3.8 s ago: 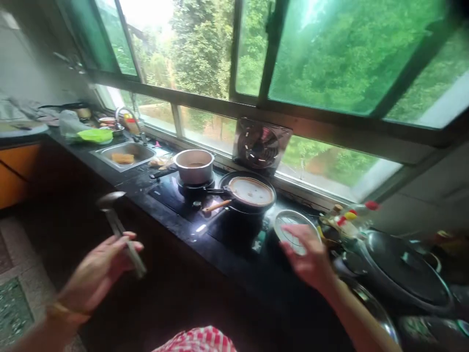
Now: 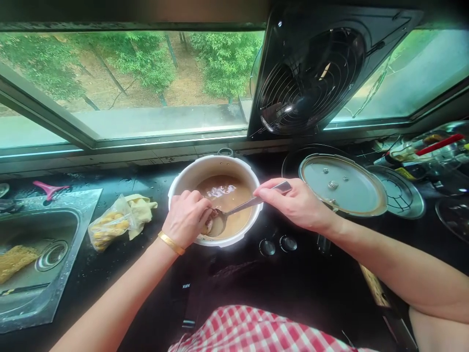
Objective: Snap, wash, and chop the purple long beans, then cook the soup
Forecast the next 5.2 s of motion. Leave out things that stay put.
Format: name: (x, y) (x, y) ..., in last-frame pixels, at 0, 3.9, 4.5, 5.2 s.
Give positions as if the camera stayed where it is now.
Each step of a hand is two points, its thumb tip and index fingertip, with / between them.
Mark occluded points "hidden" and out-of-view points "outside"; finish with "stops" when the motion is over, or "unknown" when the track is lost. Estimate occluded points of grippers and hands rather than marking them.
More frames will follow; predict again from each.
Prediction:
metal ladle: (240, 207) (238, 207) (245, 227) (259, 232)
right hand: (259, 191)/(256, 197) (269, 230)/(253, 232) (274, 250)/(260, 251) (281, 257)/(271, 248)

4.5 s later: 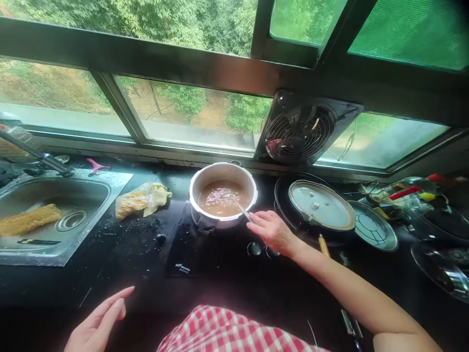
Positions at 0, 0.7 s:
metal ladle: (241, 207) (250, 203)
left hand: (123, 304)/(127, 291) (131, 296)/(138, 280)
right hand: (258, 226)/(248, 226) (261, 221)/(255, 215)

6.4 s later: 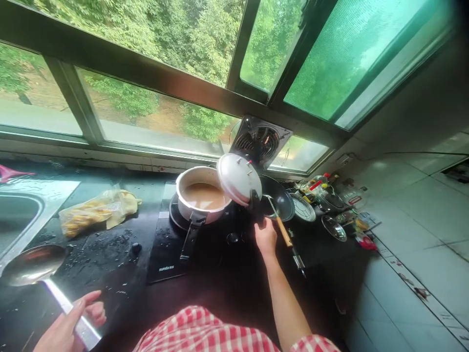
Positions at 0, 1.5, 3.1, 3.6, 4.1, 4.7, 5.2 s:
metal ladle: (53, 288) (161, 237) (184, 238) (185, 237) (196, 238) stops
silver pressure cooker pot: (203, 196) (203, 196) (204, 214) (202, 212) (199, 212) (201, 215) (201, 216)
pressure cooker lid with black handle: (239, 179) (203, 187) (208, 188) (209, 187) (208, 186) stops
left hand: (95, 297)/(100, 293) (179, 248)/(185, 250) (204, 247)/(208, 251) (205, 247)/(208, 243) (215, 247)/(216, 245) (216, 247)/(218, 250) unknown
right hand: (257, 224)/(260, 219) (227, 230)/(234, 212) (235, 224)/(235, 211) (224, 230)/(226, 215) (230, 226)/(230, 212) (224, 228)/(226, 215) (219, 224)/(221, 227)

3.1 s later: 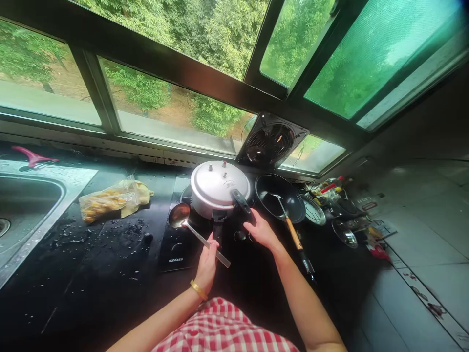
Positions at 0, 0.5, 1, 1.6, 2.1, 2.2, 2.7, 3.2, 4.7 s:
metal ladle: (195, 233) (196, 231) (206, 233) (210, 231) (208, 232) (208, 232) (214, 233) (204, 239) (22, 301)
left hand: (215, 243)/(218, 247) (215, 243)/(218, 239) (225, 244)/(226, 242) (227, 244)/(228, 247) unknown
right hand: (246, 223)/(246, 209) (235, 228)/(237, 213) (241, 224)/(241, 210) (235, 226)/(237, 213) (231, 222)/(232, 224) (231, 222)/(233, 224) (226, 221)/(229, 227) (222, 235)/(233, 222) (222, 233)/(213, 236)

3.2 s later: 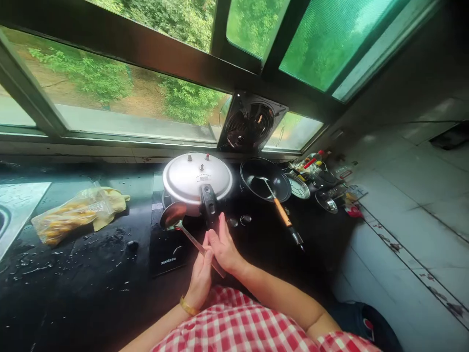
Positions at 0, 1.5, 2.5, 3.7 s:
metal ladle: (191, 238) outside outside (100, 248)
silver pressure cooker pot: (193, 205) (193, 199) (192, 196) (194, 200)
left hand: (208, 251)/(212, 242) (47, 323)/(64, 320) (60, 319)/(71, 317) (107, 259)/(119, 263)
right hand: (209, 231)/(220, 214) (210, 227)/(201, 232) (212, 227)/(204, 229) (233, 270)/(228, 271)

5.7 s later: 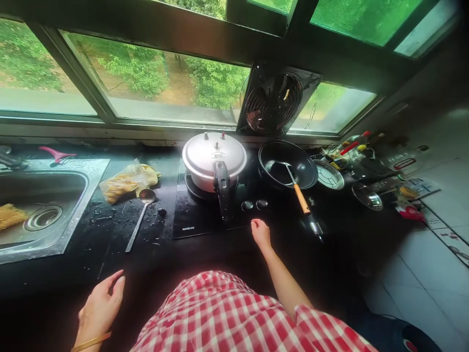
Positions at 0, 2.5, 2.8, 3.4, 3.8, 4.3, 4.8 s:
right hand: (254, 222)/(251, 222) (244, 204)/(248, 203) (244, 204)/(248, 203) (242, 205)/(248, 204) (246, 216)/(246, 214) (205, 260)/(206, 259) outside

